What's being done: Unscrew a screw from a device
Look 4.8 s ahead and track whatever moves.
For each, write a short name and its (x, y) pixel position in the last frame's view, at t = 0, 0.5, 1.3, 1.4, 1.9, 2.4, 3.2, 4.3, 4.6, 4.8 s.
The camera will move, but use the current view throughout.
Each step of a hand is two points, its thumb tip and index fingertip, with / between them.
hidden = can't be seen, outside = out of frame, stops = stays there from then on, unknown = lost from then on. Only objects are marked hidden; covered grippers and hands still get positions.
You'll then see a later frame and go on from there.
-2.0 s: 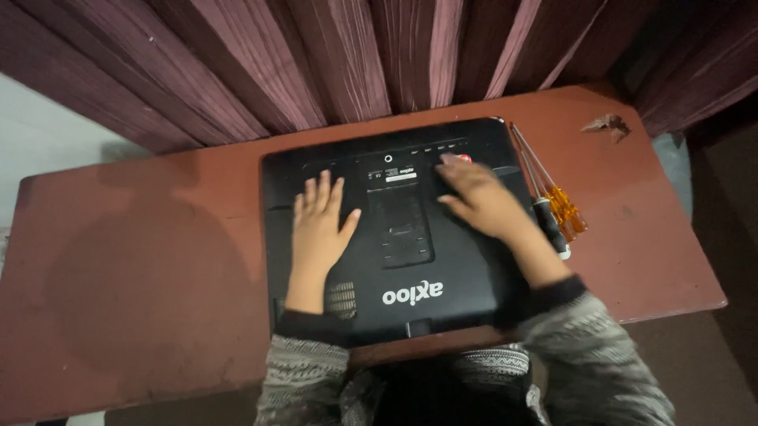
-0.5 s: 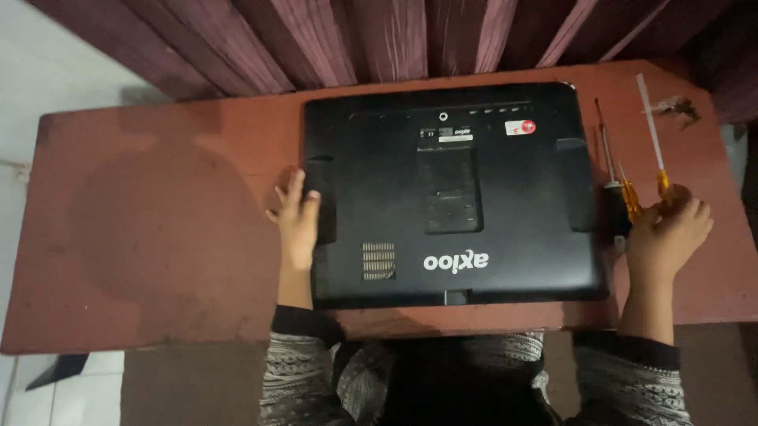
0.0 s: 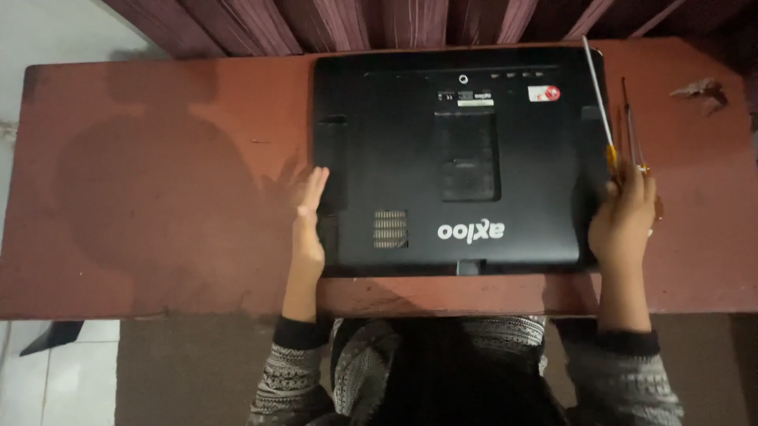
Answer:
long orange-handled screwdriver: (614, 160) (628, 172) (605, 214) (599, 218) (319, 313) (265, 294) (257, 295) (283, 267) (291, 288) (287, 285)
left hand: (298, 210)/(319, 171) (281, 223)/(324, 194) (267, 221)/(313, 188) (260, 220)/(301, 189) (251, 264)/(271, 237) (272, 273)/(294, 254) (282, 285)/(306, 267) (320, 270)/(306, 256) (317, 279)/(311, 265) (295, 281)/(294, 296)
right hand: (616, 191)/(620, 161) (629, 193)/(644, 166) (612, 229)/(644, 218) (605, 231)/(620, 232) (399, 290)/(407, 265) (302, 289)/(323, 246) (300, 281)/(260, 291) (303, 272)/(278, 233) (240, 340)/(222, 257) (250, 314)/(236, 244)

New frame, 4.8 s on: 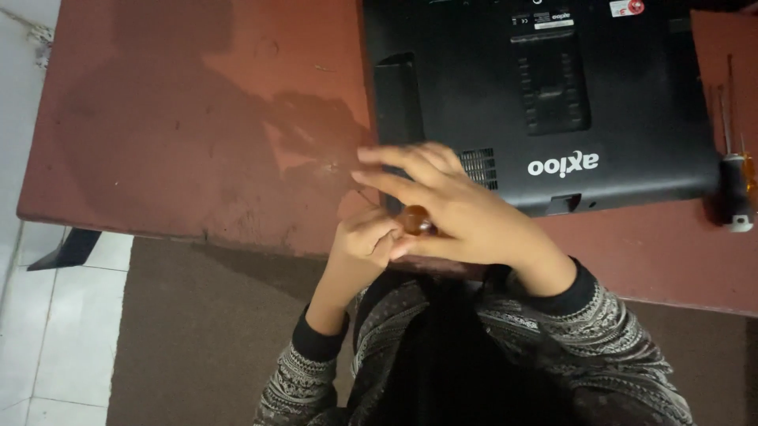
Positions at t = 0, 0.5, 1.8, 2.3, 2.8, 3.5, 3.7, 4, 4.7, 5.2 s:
long orange-handled screwdriver: (412, 221) (420, 231) (436, 222) (474, 179) (516, 171) (535, 124) (536, 122) (564, 133) (495, 154) (432, 143)
left hand: (391, 229)/(391, 245) (407, 224)/(404, 220) (416, 229)/(393, 222) (403, 237)/(396, 218) (376, 210)/(373, 212) (295, 159)/(301, 154) (296, 156)/(300, 151) (374, 252)/(360, 208) (452, 345)/(453, 339) (430, 309)/(471, 301)
right hand: (387, 252)/(357, 177) (415, 228)/(403, 228) (396, 231)/(400, 215) (411, 216)/(409, 210) (423, 199)/(421, 192) (437, 153)/(436, 148) (437, 152)/(438, 148) (460, 144)/(457, 142) (434, 148)/(418, 147) (438, 157)/(422, 152)

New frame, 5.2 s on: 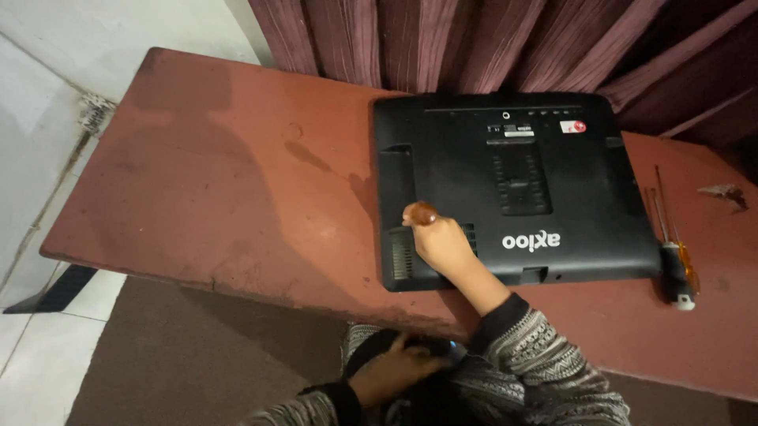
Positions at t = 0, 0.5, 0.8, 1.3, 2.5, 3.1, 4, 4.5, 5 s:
long orange-handled screwdriver: (420, 215) (433, 195) (457, 169) (443, 160) (397, 141) (377, 128) (402, 134) (398, 128) (398, 146)
left hand: (413, 371)/(452, 364) (379, 299)/(421, 304) (383, 367)/(417, 355) (349, 204)/(358, 201) (404, 141)/(419, 99) (409, 134)/(375, 120) (399, 157)/(395, 135) (403, 163)/(392, 144) (404, 170)/(381, 163)
right hand: (425, 227)/(412, 222) (422, 219)/(417, 220) (397, 175)/(403, 193) (397, 175)/(393, 181) (389, 184)/(394, 190) (383, 140)/(395, 92) (424, 82)/(377, 98) (411, 108)/(383, 113) (406, 155)/(388, 147)

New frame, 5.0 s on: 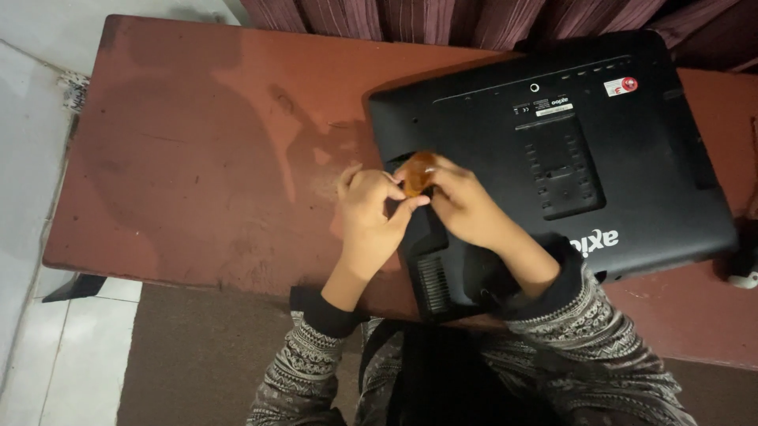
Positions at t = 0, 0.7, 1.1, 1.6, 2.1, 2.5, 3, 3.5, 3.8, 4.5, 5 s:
long orange-handled screwdriver: (416, 178) (411, 185) (413, 195) (441, 167) (483, 131) (506, 124) (470, 148) (459, 164) (429, 198) (447, 169) (456, 160)
left hand: (426, 199)/(398, 199) (419, 202)/(400, 199) (430, 207)/(401, 188) (392, 191)/(393, 186) (401, 215)/(400, 211) (402, 215)/(396, 210) (377, 208)/(382, 208) (386, 212)/(391, 208) (390, 215)/(388, 214) (384, 216)/(390, 205) (383, 219)/(394, 206)
right hand: (428, 189)/(406, 189) (415, 203)/(431, 216) (401, 208)/(410, 220) (409, 204)/(402, 195) (413, 195)/(413, 192) (422, 183)/(423, 181) (409, 200)/(408, 198) (411, 201)/(400, 202) (403, 205)/(401, 214) (407, 202)/(391, 170) (410, 195)/(404, 176)

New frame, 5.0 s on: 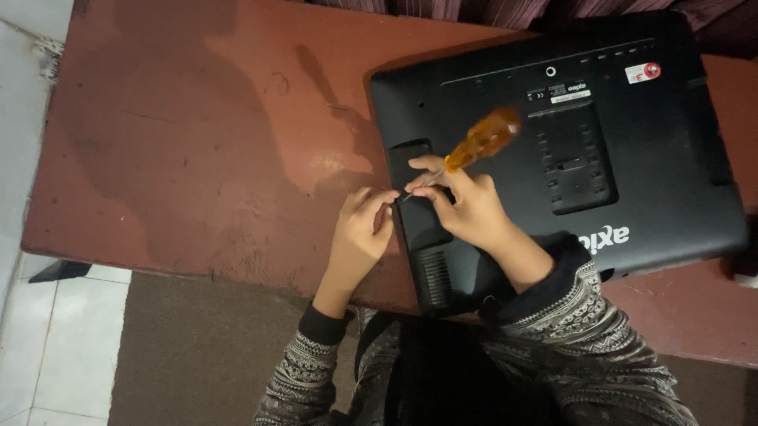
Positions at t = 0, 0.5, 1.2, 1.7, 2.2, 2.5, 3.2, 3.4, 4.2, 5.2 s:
long orange-handled screwdriver: (468, 150) (432, 170) (453, 173) (468, 160) (530, 145) (536, 150) (527, 148) stops
left hand: (386, 210)/(397, 197) (403, 202)/(396, 205) (399, 220)/(386, 205) (400, 211)/(395, 201) (342, 200)/(339, 202) (304, 204)/(298, 203) (290, 196)/(290, 193) (291, 196)/(290, 189) (305, 201)/(304, 197) (298, 197)/(301, 192)
right hand: (416, 187)/(411, 166) (393, 200)/(396, 183) (404, 206)/(403, 199) (408, 189)/(394, 170) (429, 172)/(432, 165) (436, 168)/(440, 163) (431, 170)/(435, 165) stops

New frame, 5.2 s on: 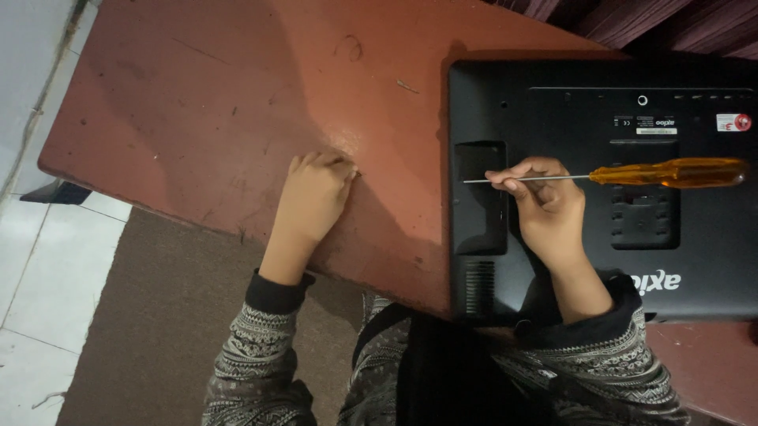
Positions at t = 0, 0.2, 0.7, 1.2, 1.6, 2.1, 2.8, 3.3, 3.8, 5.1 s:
black Axioo all-in-one computer: (634, 195) (634, 195) (621, 202) (621, 219) (625, 237) (583, 208) (637, 197) (688, 250) stops
long orange-handled screwdriver: (622, 175) (659, 182) outside outside outside outside (625, 282) (523, 290) (493, 286) (521, 340)
left hand: (350, 175)/(353, 169) (354, 173)/(352, 166) (474, 273)/(488, 245) (475, 272)/(490, 250) (492, 332)/(513, 304) (559, 366)/(591, 352) (589, 386)/(599, 381) (474, 336)/(486, 294) (550, 298)/(495, 291) (545, 370)/(556, 360)
right hand: (505, 178)/(512, 171) (525, 170)/(534, 168) outside outside outside outside (531, 296)/(515, 298) (497, 300)/(489, 305) (505, 302)/(488, 302) (488, 327)/(478, 312)

